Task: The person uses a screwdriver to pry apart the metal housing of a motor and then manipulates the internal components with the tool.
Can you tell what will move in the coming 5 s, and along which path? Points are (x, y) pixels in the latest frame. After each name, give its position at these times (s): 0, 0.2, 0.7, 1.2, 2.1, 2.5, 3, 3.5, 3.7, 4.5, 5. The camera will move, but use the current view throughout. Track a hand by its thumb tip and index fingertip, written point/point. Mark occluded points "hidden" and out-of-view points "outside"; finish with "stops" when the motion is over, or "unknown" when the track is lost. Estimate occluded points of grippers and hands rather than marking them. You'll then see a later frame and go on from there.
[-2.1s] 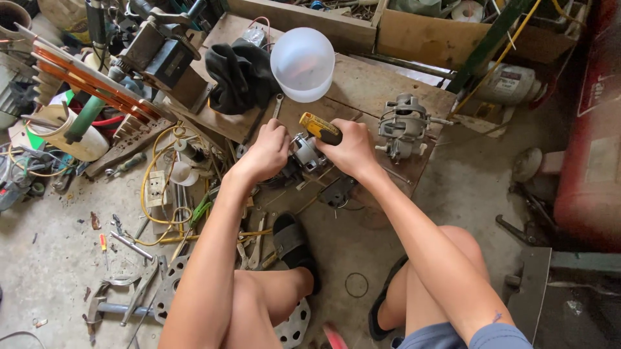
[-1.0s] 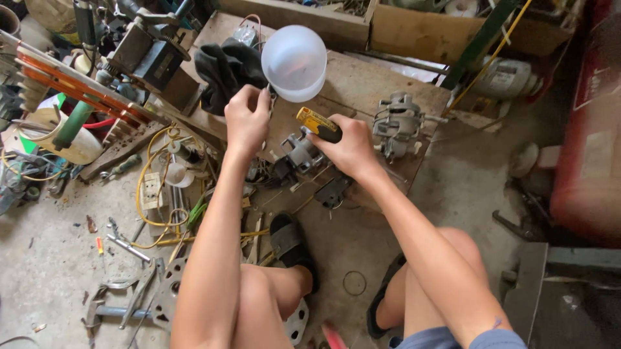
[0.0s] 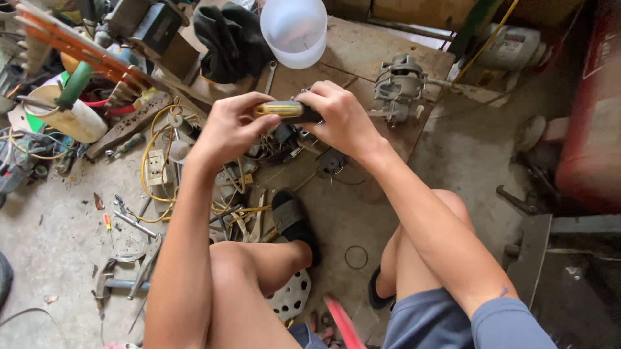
yellow and grey handled screwdriver: (288, 111) (260, 117) (225, 123) (242, 142) (257, 78) (296, 68) (296, 67) (292, 64) (288, 65) (261, 71) (247, 92)
grey metal fan motor with black gearbox: (289, 134) (289, 134) (302, 126) (300, 121) (326, 86) (326, 96) (328, 105) (337, 113) (331, 114) (304, 105) (290, 115)
left hand: (277, 120)/(276, 106) (229, 126)/(229, 110) (184, 141)/(183, 133) (219, 173)/(219, 157) (278, 112)/(271, 114) (303, 91)/(298, 108) (307, 99)/(302, 105) (304, 96)/(304, 103) (299, 92)/(302, 99) (278, 89)/(281, 98) (259, 102)/(266, 115)
right hand: (303, 124)/(299, 100) (307, 117)/(313, 110) (304, 128)/(325, 105) (294, 138)/(317, 99) (350, 95)/(345, 96) (349, 106)/(338, 92) (354, 97)/(341, 92) (354, 91)/(335, 96) (346, 89)/(329, 95) (350, 88)/(339, 60) (309, 128)/(319, 84)

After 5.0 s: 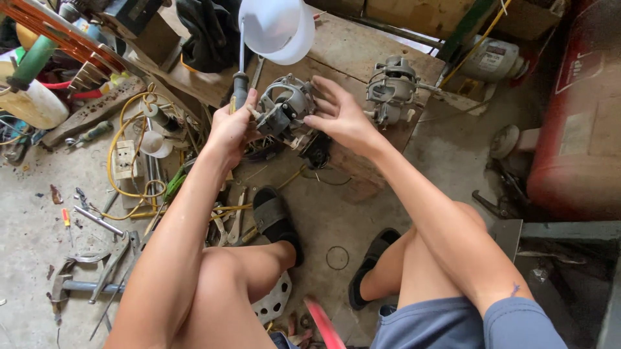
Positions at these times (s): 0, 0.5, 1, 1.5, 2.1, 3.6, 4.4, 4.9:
yellow and grey handled screwdriver: (241, 80) (240, 83) (245, 87) (253, 113) (256, 139) stops
grey metal fan motor with black gearbox: (284, 106) (283, 114) (289, 116) (301, 115) (317, 98) (314, 92) stops
left hand: (253, 90)/(259, 104) (257, 105)/(250, 115) (261, 114)/(248, 120) (257, 142)/(236, 140) (246, 156)/(226, 160) (243, 149)/(227, 155) stops
right hand: (306, 119)/(316, 75) (306, 142)/(315, 112) (315, 125)/(318, 106) (332, 124)/(332, 112) (343, 109)/(353, 101) (337, 104)/(348, 98) stops

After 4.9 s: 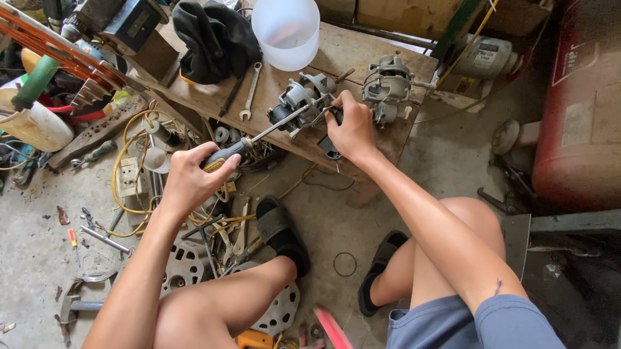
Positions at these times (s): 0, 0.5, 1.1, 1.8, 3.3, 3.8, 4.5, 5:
yellow and grey handled screwdriver: (249, 142) (251, 142) (253, 140) (252, 136) (262, 130) (262, 141) (264, 143) (258, 150)
grey metal fan motor with black gearbox: (302, 102) (302, 102) (306, 104) (307, 103) (313, 106) (312, 108) (309, 107) (307, 113)
left hand: (236, 159)/(221, 162) (237, 159)/(220, 163) (232, 151)/(224, 155) (228, 154)/(221, 146) (232, 146)/(208, 146) (236, 166)/(213, 154) (222, 152)/(228, 167) (232, 167)/(213, 170)
right hand: (327, 111)/(337, 105) (327, 111)/(337, 105) (328, 115)/(338, 108) (331, 114)/(339, 106) (337, 113)/(344, 103) (338, 117)/(345, 108) (336, 117)/(341, 109) (337, 125)/(339, 119)

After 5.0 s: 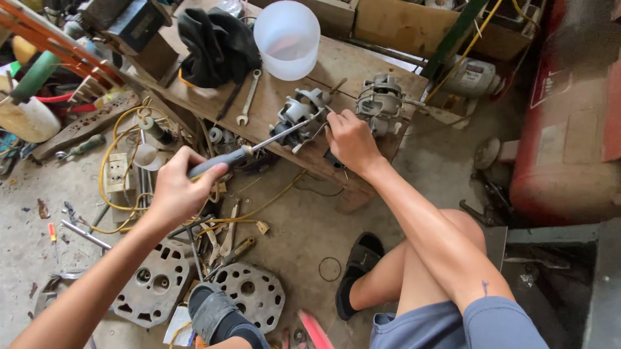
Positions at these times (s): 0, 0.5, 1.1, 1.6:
left hand: (223, 167)/(204, 169) (234, 181)/(211, 171) (217, 168)/(221, 186) (231, 181)/(207, 174)
right hand: (330, 130)/(332, 124) (326, 126)/(329, 108) (328, 131)/(326, 103) (330, 130)/(322, 92)

